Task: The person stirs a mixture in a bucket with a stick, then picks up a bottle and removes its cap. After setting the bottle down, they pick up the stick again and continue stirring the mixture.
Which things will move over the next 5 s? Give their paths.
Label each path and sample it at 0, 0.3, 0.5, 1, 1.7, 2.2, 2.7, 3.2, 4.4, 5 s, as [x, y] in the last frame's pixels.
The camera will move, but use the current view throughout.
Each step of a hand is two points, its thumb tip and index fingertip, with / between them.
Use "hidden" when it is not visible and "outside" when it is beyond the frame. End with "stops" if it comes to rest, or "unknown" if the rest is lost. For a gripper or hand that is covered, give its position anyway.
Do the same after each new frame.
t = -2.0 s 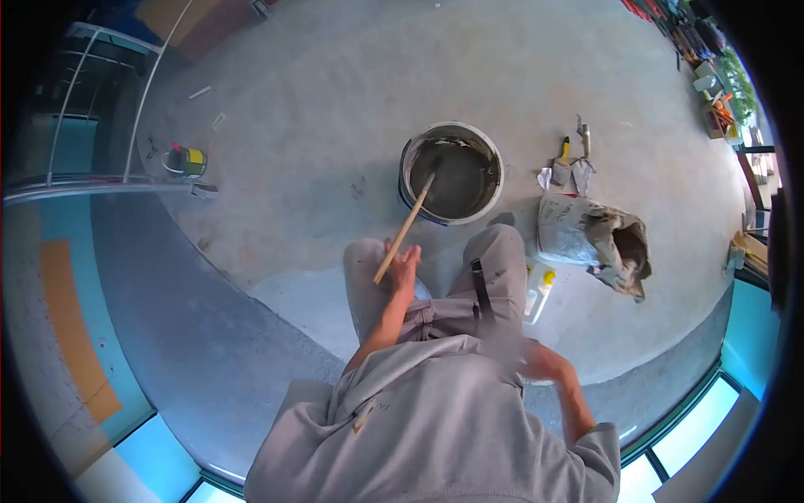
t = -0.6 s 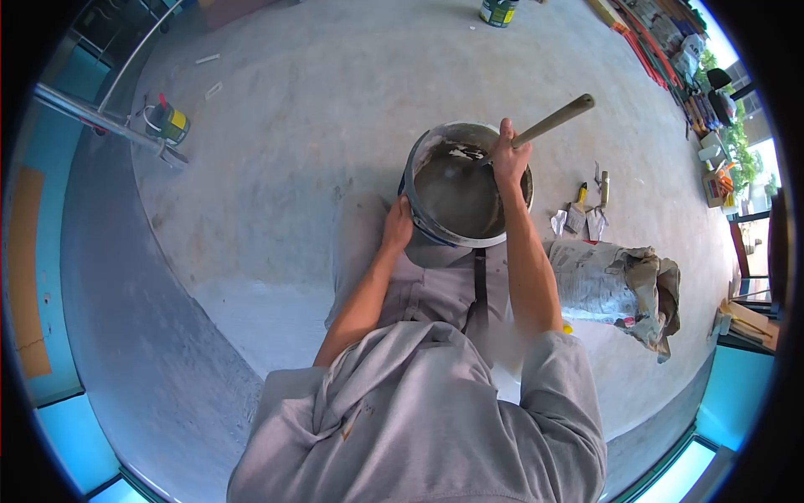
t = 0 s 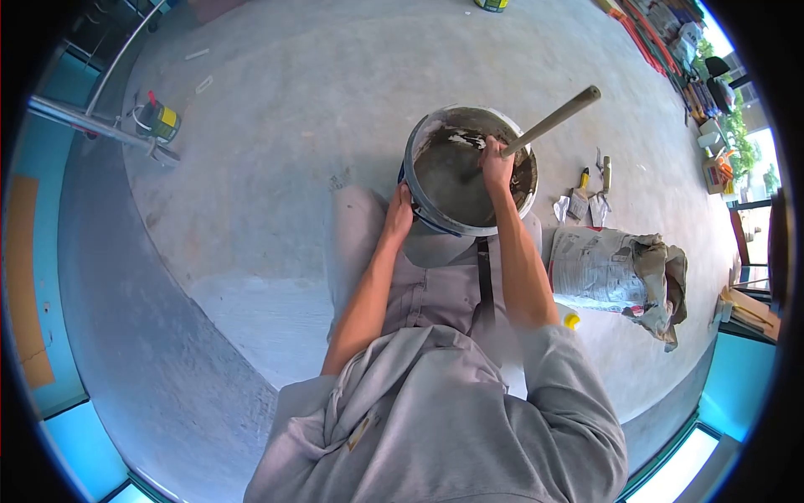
long wooden stirring stick: [525, 138] [529, 151] [521, 132] [521, 127] [510, 132] [529, 137] [493, 125] [520, 131] [496, 102] [509, 120]
left hand: [404, 185]/[410, 180] [405, 187]/[411, 182] [406, 186]/[411, 179] [406, 187]/[411, 179] [404, 188]/[410, 182] [404, 186]/[410, 181] [406, 188]/[406, 183] [406, 190]/[413, 184] [433, 232]/[410, 185] [437, 226]/[415, 180]
right hand: [489, 137]/[486, 157] [491, 150]/[491, 173] [496, 139]/[496, 163] [497, 124]/[494, 143] [488, 138]/[492, 160] [492, 130]/[493, 145] [476, 117]/[482, 134] [486, 141]/[490, 158] [476, 102]/[474, 111] [469, 150]/[462, 157]

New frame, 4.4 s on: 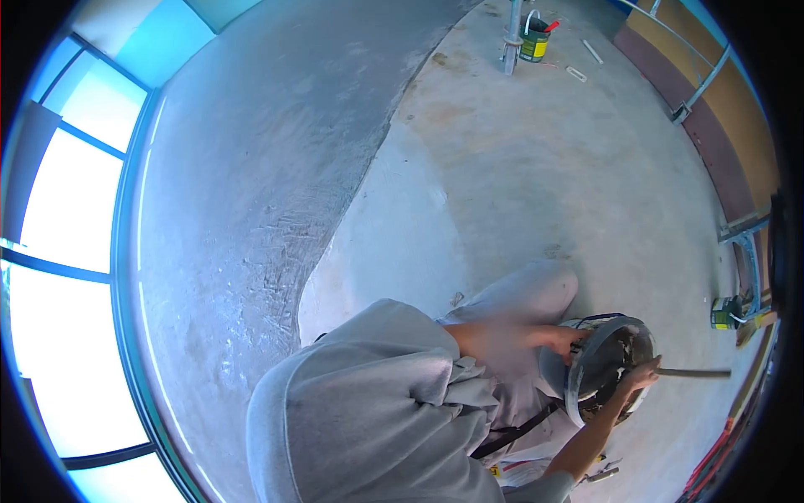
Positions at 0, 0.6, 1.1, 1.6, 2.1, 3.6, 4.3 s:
long wooden stirring stick: [661, 372] [654, 389] [659, 371] [652, 384] [653, 385] [648, 393] [651, 398]
right hand: [659, 357]/[650, 357] [626, 367]/[619, 364] [654, 353]/[641, 355] [640, 373]/[625, 384] [640, 358]/[628, 368] [639, 362]/[626, 370] [641, 370]/[629, 379]

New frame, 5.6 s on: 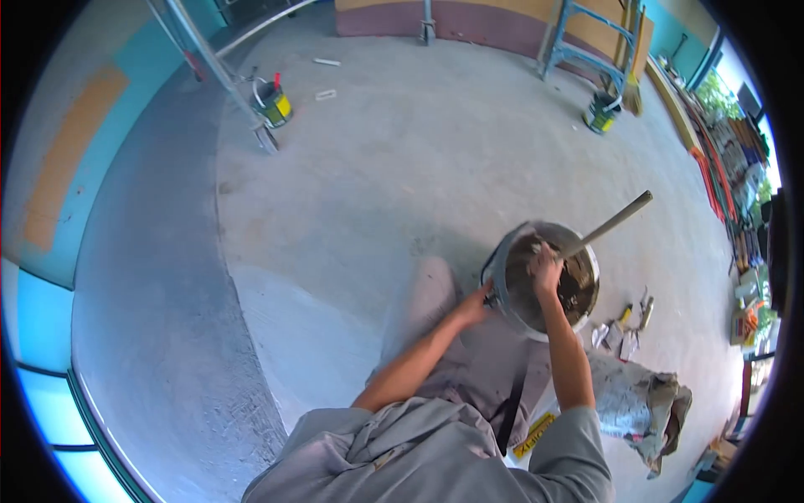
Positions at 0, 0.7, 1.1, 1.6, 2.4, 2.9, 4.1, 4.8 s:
long wooden stirring stick: [578, 246] [610, 254] [622, 268] [607, 282] [600, 286] [597, 279] [605, 290] [602, 290]
left hand: [498, 315]/[493, 279] [574, 290]/[576, 261] [608, 280]/[601, 276] [592, 289]/[574, 298] [597, 294]/[589, 299] [579, 283]/[571, 291] [584, 280]/[572, 288] [581, 291]/[571, 299]
right hand: [545, 243]/[545, 259] [601, 241]/[597, 260] [632, 259]/[624, 276] [645, 243]/[632, 271] [624, 249]/[615, 275] [629, 243]/[620, 270] [675, 274]/[658, 292] [667, 246]/[651, 271]

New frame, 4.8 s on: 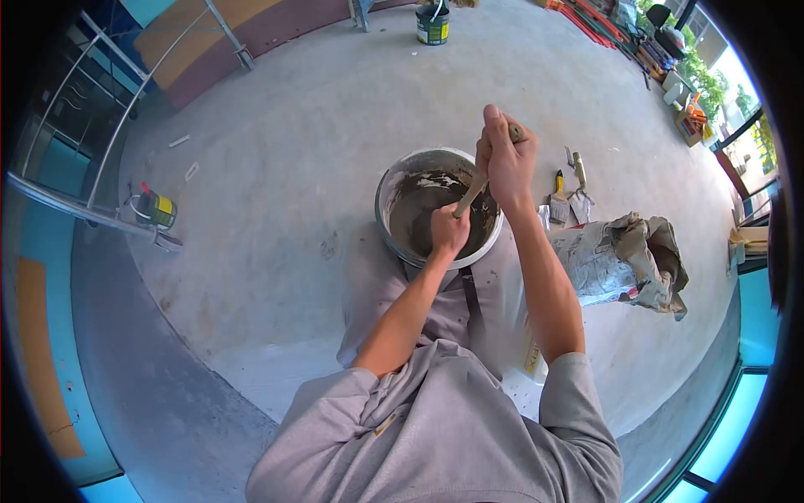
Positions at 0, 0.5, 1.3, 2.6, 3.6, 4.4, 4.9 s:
long wooden stirring stick: [472, 192] [485, 199] [475, 187] [444, 200] [472, 199] [473, 201] [462, 193]
left hand: [466, 201]/[465, 213] [470, 201]/[468, 218] [475, 178]/[475, 195] [465, 188]/[468, 200] [464, 202]/[462, 217] [470, 203]/[472, 220] [449, 187]/[450, 204]
right hand: [493, 108]/[494, 146] [528, 128]/[523, 164] [489, 128]/[491, 165] [412, 175]/[439, 194] [518, 123]/[518, 162] [502, 109]/[510, 151] [511, 137]/[513, 172]

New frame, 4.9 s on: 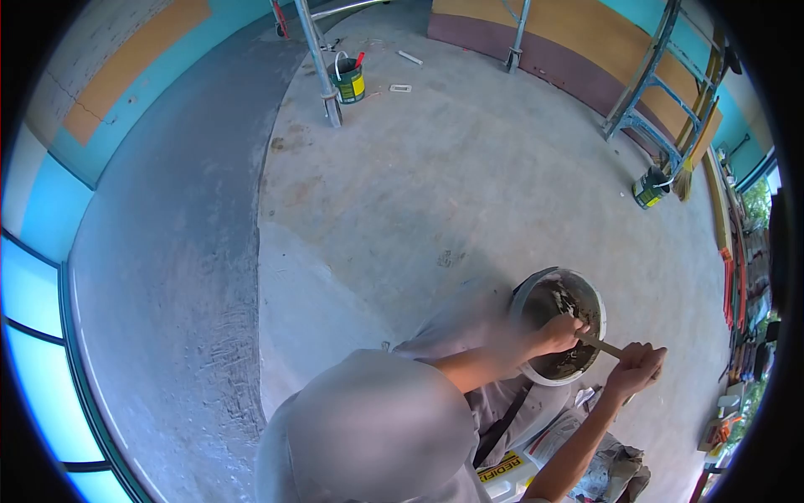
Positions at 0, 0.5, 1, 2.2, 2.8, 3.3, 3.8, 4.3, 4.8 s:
long wooden stirring stick: [598, 343] [595, 335] [593, 347] [600, 353] [595, 347] [595, 340] [589, 345] [610, 358] [612, 353]
left hand: [587, 327]/[574, 336] [597, 319]/[585, 329] [592, 346]/[583, 357] [583, 345]/[572, 352] [584, 334]/[573, 342] [588, 324]/[578, 331] [594, 339]/[586, 345] [594, 352]/[583, 360] [603, 336]/[591, 340]
right hand: [663, 348]/[642, 367] [640, 339]/[622, 355] [642, 308]/[627, 336] [676, 335]/[657, 358] [668, 340]/[648, 361] [652, 352]/[631, 368] [627, 337]/[613, 357] [683, 336]/[665, 360] [667, 369]/[646, 384]

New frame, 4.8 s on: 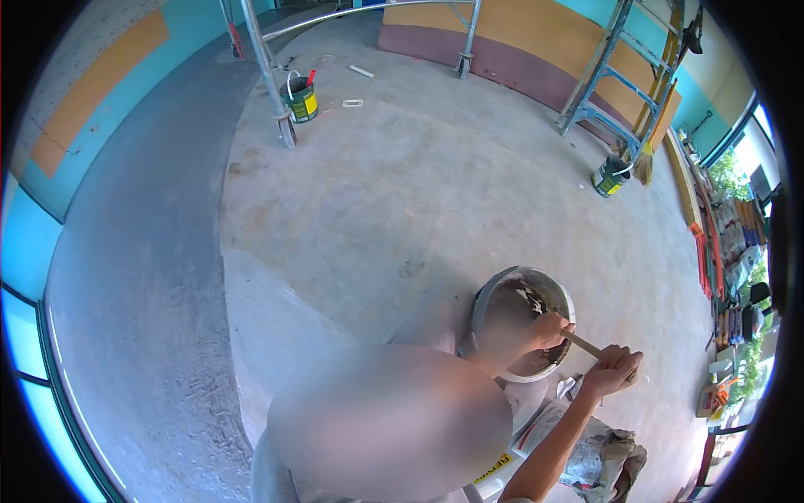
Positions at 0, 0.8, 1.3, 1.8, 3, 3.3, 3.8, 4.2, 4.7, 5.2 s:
long wooden stirring stick: [582, 343] [564, 340] [561, 340] [573, 343] [568, 349] [573, 342] [570, 339] [560, 343] [567, 342] [567, 338]
left hand: [572, 327]/[561, 333] [559, 328]/[549, 331] [566, 333]/[561, 337] [561, 344]/[553, 350] [563, 347]/[550, 354] [559, 330]/[548, 334] [564, 327]/[552, 335] [549, 339]/[539, 347] [556, 330]/[545, 338] [567, 328]/[555, 334]
right hand: [641, 353]/[621, 370] [627, 349]/[608, 368] [593, 326]/[581, 344] [625, 300]/[611, 329] [619, 312]/[601, 337] [638, 335]/[616, 352] [623, 329]/[603, 349] [626, 309]/[607, 333] [637, 336]/[619, 357] [620, 343]/[601, 362]

